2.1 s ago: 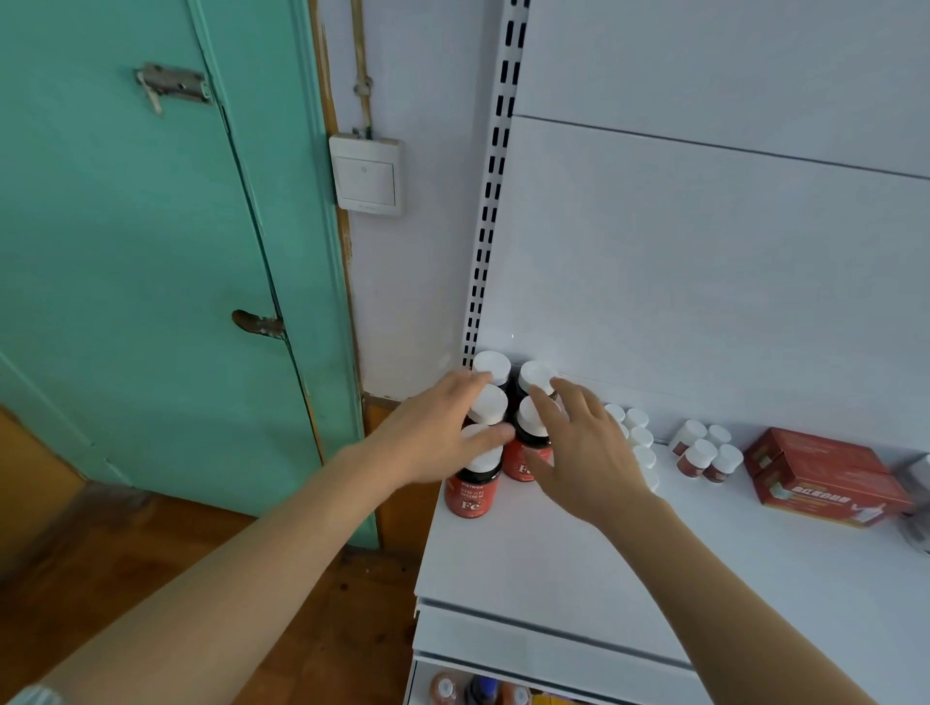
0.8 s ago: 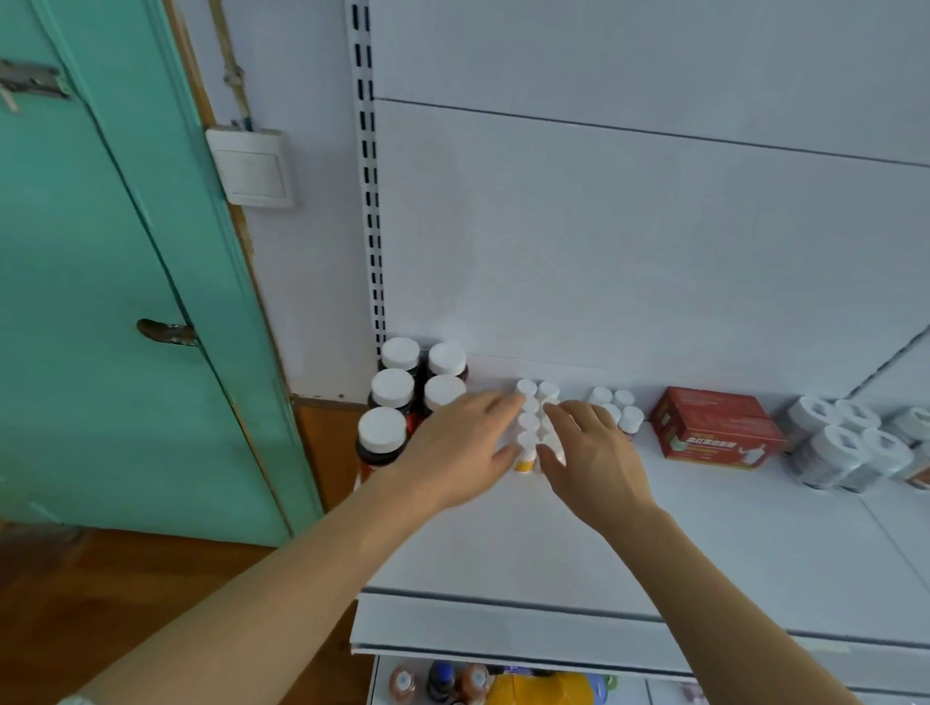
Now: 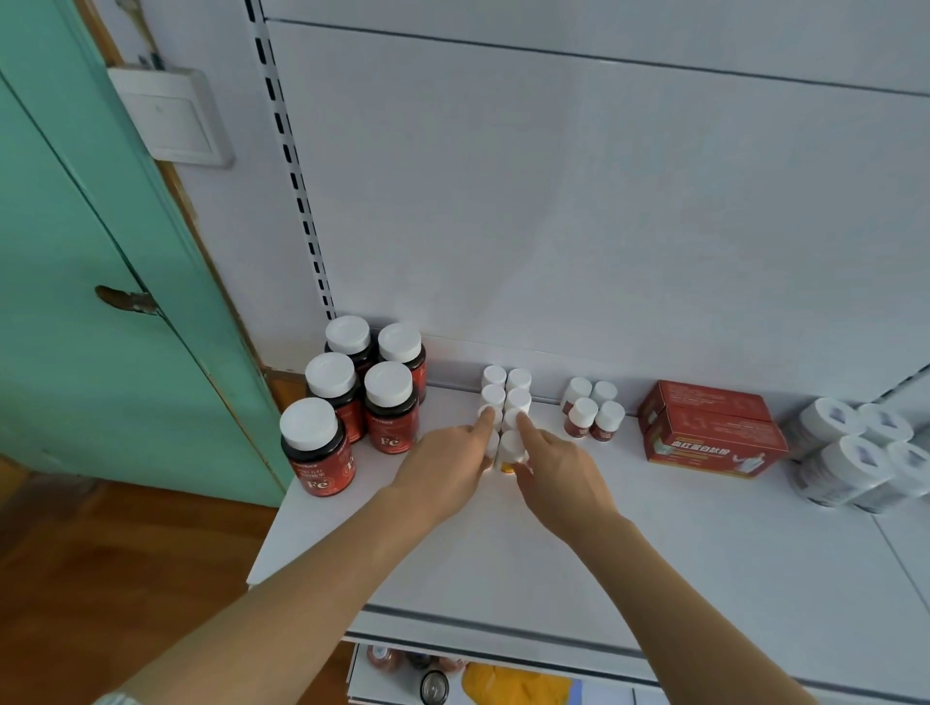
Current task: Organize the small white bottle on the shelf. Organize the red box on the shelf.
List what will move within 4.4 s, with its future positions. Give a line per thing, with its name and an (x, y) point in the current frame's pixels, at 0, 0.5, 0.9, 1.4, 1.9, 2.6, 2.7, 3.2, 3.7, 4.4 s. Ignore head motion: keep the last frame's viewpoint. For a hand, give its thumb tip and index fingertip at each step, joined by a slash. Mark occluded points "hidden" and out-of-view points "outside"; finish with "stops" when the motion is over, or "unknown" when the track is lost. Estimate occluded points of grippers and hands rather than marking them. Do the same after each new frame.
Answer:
left hand: (485, 450)/(489, 401) (508, 438)/(493, 383) (496, 384)/(493, 379) (499, 384)/(496, 374) (520, 376)/(517, 353) (580, 414)/(573, 384) (578, 413)/(572, 384) (580, 411)/(576, 386) stops
right hand: (522, 459)/(519, 407) (525, 449)/(527, 399) (529, 387)/(526, 372) (529, 389)/(519, 380) (569, 393)/(566, 375) (606, 429)/(609, 399) (605, 434)/(610, 404) (604, 431)/(613, 400) stops

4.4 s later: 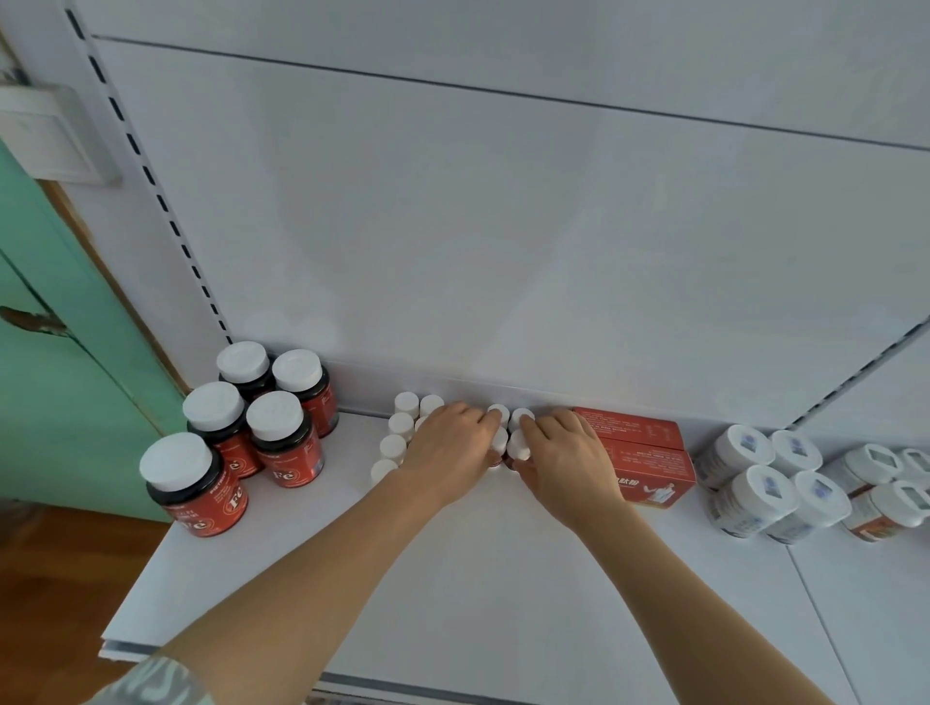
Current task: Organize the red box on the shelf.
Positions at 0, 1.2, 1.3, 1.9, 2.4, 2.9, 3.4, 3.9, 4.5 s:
dark red box: (641, 455) (613, 450) (614, 449) (618, 450) stops
left hand: (496, 445)/(491, 419) (614, 473)/(586, 423) (613, 472)/(583, 422) (608, 469)/(584, 418) (639, 460)/(599, 404) (805, 508)/(763, 443) (766, 514)/(747, 434) (762, 515)/(745, 435) (878, 492)/(822, 431)
right hand: (520, 459)/(530, 421) (650, 485)/(663, 433) (649, 481)/(659, 429) (645, 479)/(661, 430) (680, 476)/(691, 439) (821, 509)/(830, 449) (796, 522)/(799, 438) (797, 519)/(800, 439) (890, 500)/(885, 440)

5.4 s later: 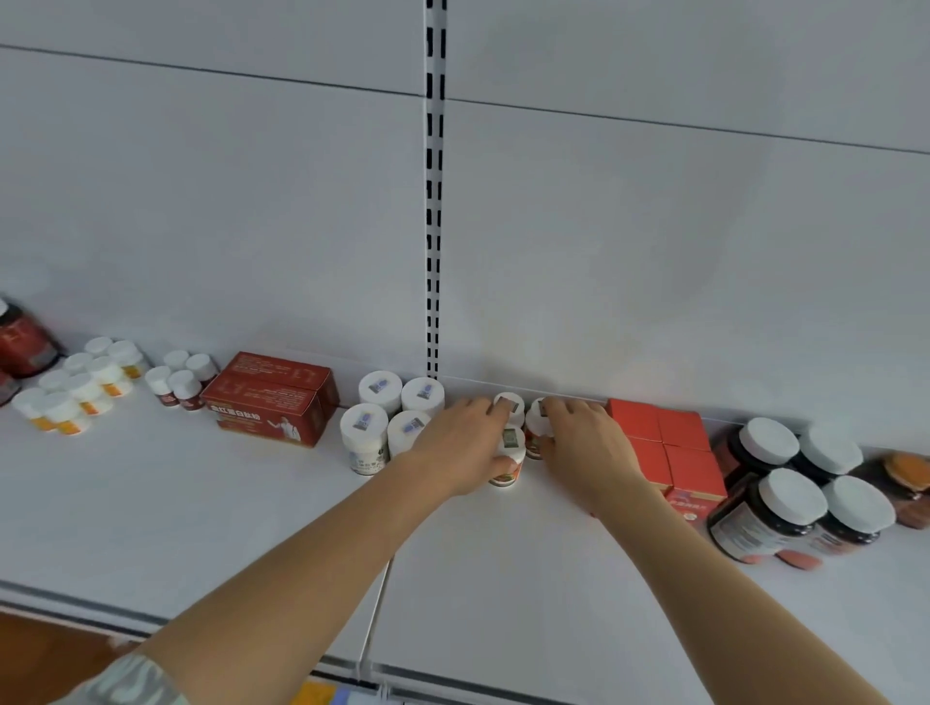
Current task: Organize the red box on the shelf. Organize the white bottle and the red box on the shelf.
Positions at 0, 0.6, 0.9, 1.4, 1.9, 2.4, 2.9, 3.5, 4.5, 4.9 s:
block of bright red cartons: (668, 456) (668, 456) (668, 456) (638, 460) stops
left hand: (513, 457)/(506, 404) (511, 456)/(503, 407) (523, 444)/(510, 376) (650, 480)/(621, 400) (648, 490)/(635, 405) (637, 482)/(633, 403) (637, 483)/(630, 403) (802, 504)/(764, 427) (793, 528)/(772, 430) (831, 538)/(781, 428)
right hand: (549, 434)/(547, 412) (548, 433)/(549, 412) (566, 433)/(571, 406) (683, 475)/(697, 419) (683, 498)/(695, 453) (677, 493)/(692, 427) (675, 508)/(694, 439) (821, 485)/(833, 444) (839, 533)/(845, 433) (851, 551)/(866, 432)

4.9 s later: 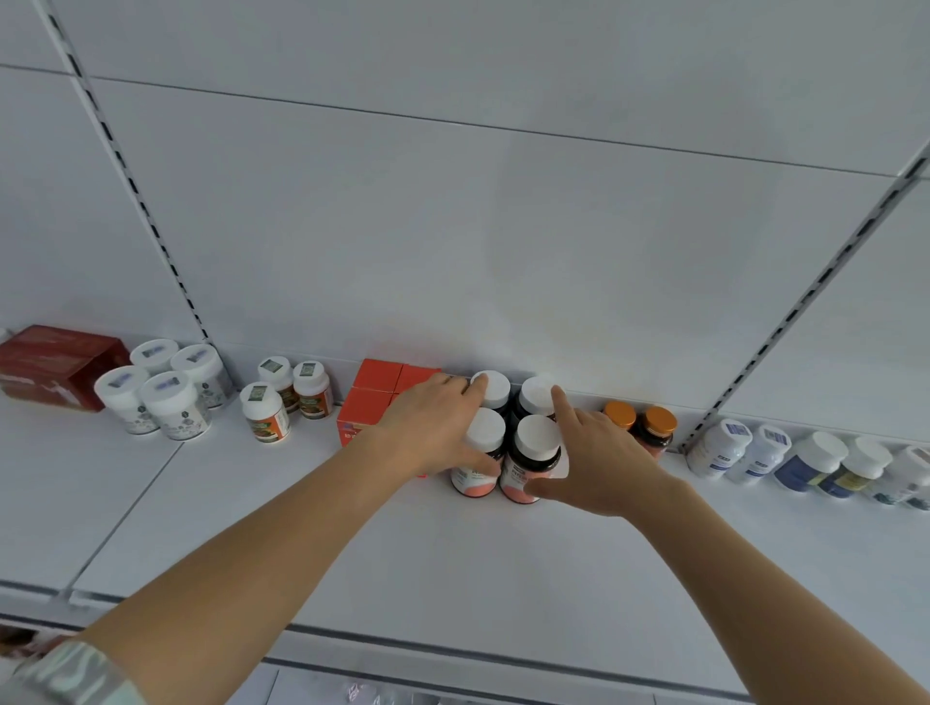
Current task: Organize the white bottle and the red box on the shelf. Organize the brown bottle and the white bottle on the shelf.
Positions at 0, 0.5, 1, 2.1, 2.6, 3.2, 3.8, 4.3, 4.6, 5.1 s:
left hand: (502, 464)/(486, 375) (624, 427)/(614, 395) (612, 435)/(613, 412) (658, 424)/(653, 404) (746, 449)/(738, 413) (719, 458)/(726, 431) (782, 451)/(781, 420) (817, 474)/(819, 439) (783, 481)/(806, 456) (785, 475)/(807, 453)
right hand: (522, 476)/(555, 376) (640, 446)/(652, 410) (672, 450)/(663, 423) (720, 431)/(726, 416) (789, 470)/(791, 443) (776, 472)/(777, 447) (843, 460)/(848, 434) (887, 483)/(883, 456) (875, 486)/(872, 459) (877, 486)/(871, 459)

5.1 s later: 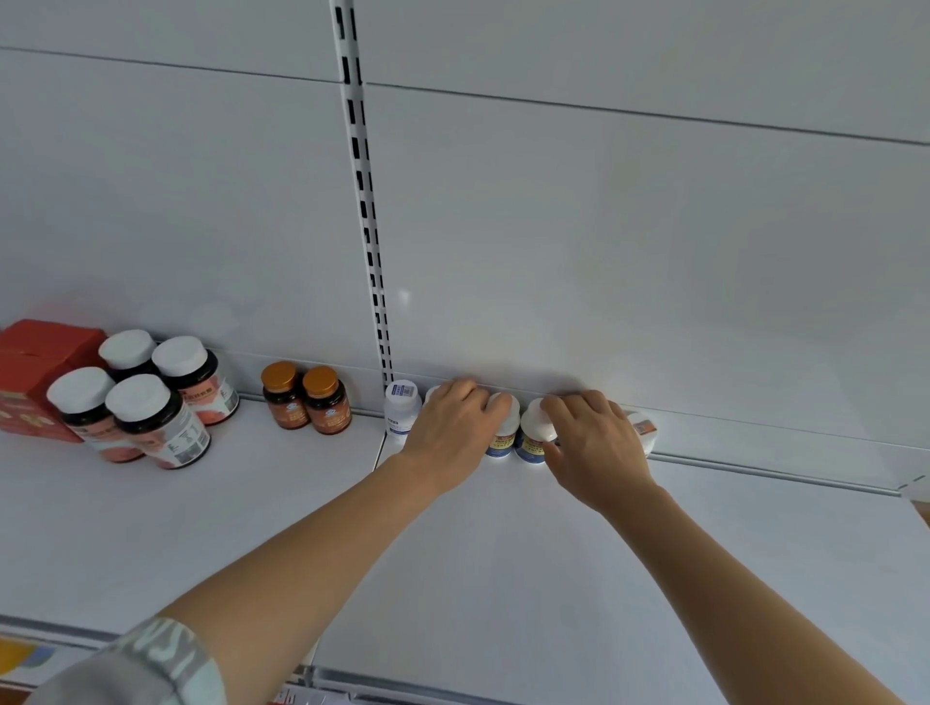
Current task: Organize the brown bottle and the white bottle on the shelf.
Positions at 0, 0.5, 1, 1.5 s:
white bottle with brown cap sticker: (641, 432) (632, 438) (623, 444) (619, 444)
left hand: (471, 437)/(489, 414) (508, 440)/(517, 390) (575, 452)/(591, 425) (573, 448)/(588, 429)
right hand: (557, 448)/(554, 420) (598, 445)/(607, 414) (641, 466)/(648, 435) (641, 466)/(648, 436)

